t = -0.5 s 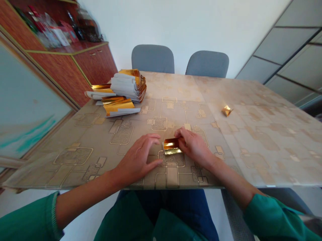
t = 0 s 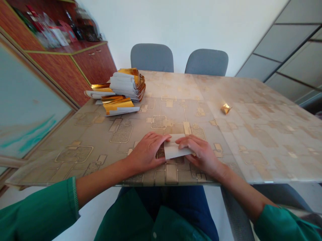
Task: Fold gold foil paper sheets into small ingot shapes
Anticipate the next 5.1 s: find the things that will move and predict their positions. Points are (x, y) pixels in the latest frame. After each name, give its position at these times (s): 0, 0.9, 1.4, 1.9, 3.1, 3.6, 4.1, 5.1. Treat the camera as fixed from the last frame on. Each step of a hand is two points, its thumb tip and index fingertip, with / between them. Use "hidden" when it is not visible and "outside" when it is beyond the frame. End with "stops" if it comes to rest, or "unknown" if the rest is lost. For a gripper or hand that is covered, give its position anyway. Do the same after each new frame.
gold foil paper sheet: (176, 147) (177, 153) (178, 150) (175, 141) (176, 144) stops
left hand: (167, 157)/(172, 139) (164, 154)/(167, 152) (166, 149)/(167, 151) (163, 151)/(168, 148) (164, 147)/(169, 146) (161, 148)/(172, 148) (171, 157)/(173, 153) (169, 166)/(173, 153)
right hand: (183, 151)/(179, 151) (190, 167)/(181, 161) (189, 156)/(182, 154) (181, 145)/(180, 145) (186, 150)/(180, 149) (177, 163)/(175, 147) (179, 162)/(175, 147) (174, 137)/(172, 130)

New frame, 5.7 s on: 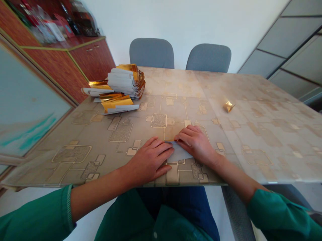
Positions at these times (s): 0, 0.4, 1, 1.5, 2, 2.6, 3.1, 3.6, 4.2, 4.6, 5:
gold foil paper sheet: (177, 151) (177, 150) (176, 150) (176, 153) (178, 160) (179, 165) (180, 164) (180, 163) (179, 163) (180, 163) (183, 163)
left hand: (171, 165)/(174, 152) (170, 165)/(172, 153) (169, 168)/(173, 150) (172, 175)/(177, 157) (171, 183)/(176, 168) (168, 188)/(178, 175) (166, 189)/(179, 176) (166, 188)/(181, 177) (166, 186)/(182, 178) (168, 187)/(179, 177) (168, 186)/(179, 176)
right hand: (176, 140)/(177, 141) (177, 146)/(175, 144) (180, 149)/(176, 145) (180, 167)/(175, 155) (177, 187)/(176, 176) (186, 177)/(185, 181) (183, 170)/(189, 174) (184, 170)/(189, 175) (184, 169)/(189, 175) (185, 169)/(190, 174) (186, 183)/(182, 175)

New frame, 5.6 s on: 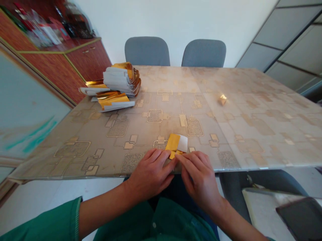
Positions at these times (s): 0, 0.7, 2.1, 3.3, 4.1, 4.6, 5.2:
gold foil paper sheet: (176, 147) (173, 147) (169, 148) (169, 131) stops
left hand: (172, 173)/(177, 159) (168, 177)/(174, 161) (171, 165)/(169, 161) (170, 136)/(166, 136) (172, 135)/(165, 134) (171, 135)/(162, 132) (170, 134)/(162, 131)
right hand: (184, 165)/(174, 157) (180, 163)/(173, 158) (172, 165)/(172, 162) (172, 139)/(174, 143) (173, 138)/(173, 142) (173, 138)/(172, 141) (172, 139)/(170, 141)

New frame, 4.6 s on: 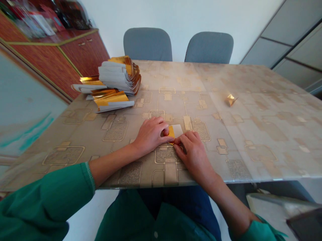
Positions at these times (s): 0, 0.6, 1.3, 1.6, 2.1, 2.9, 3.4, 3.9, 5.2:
left hand: (174, 139)/(165, 135) (173, 138)/(164, 135) (169, 142)/(170, 140) (166, 148)/(170, 145) (170, 153)/(175, 145) (168, 156)/(178, 148) (170, 159)/(178, 149) (169, 160)/(173, 146) (165, 132)/(165, 132)
right hand: (177, 143)/(176, 147) (176, 144)/(173, 146) (175, 146)/(175, 150) (176, 146)/(176, 150) (178, 143)/(175, 142) (177, 139)/(180, 137) (173, 138)/(180, 137) (177, 135)/(179, 137) (176, 133)/(175, 128)

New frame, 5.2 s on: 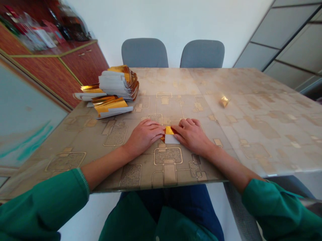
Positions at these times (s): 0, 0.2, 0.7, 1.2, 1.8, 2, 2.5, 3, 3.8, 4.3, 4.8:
left hand: (163, 135)/(164, 134) (164, 131)/(164, 132) (165, 132)/(166, 134) (167, 143)/(165, 141) (166, 140)/(166, 140) (167, 141)/(166, 141) (166, 139)/(164, 139) (166, 139)/(163, 139) (166, 139)/(167, 138) (165, 146)/(168, 143) (166, 148)/(170, 144)
right hand: (174, 135)/(173, 131) (175, 140)/(176, 134) (171, 147)/(168, 143) (171, 144)/(169, 140) (172, 146)/(171, 141) (173, 144)/(174, 144) (173, 139)/(175, 141) (174, 142)/(172, 146) (178, 146)/(172, 146) stops

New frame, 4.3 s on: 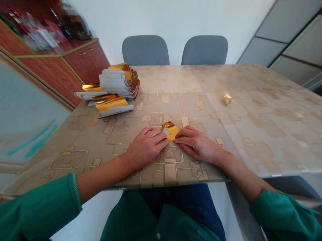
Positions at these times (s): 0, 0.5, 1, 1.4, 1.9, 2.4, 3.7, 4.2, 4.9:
left hand: (166, 145)/(169, 142) (166, 147)/(170, 143) (168, 146)/(173, 142) (166, 145)/(171, 140) (172, 140)/(169, 140) (171, 140)/(170, 141) (164, 145)/(171, 143) stops
right hand: (180, 144)/(173, 145) (180, 144)/(172, 144) (180, 140)/(177, 140) (177, 139)/(175, 139) (175, 138)/(175, 140) (175, 139)/(174, 139) (171, 135)/(175, 136) (173, 136)/(176, 138) (176, 141)/(174, 138)

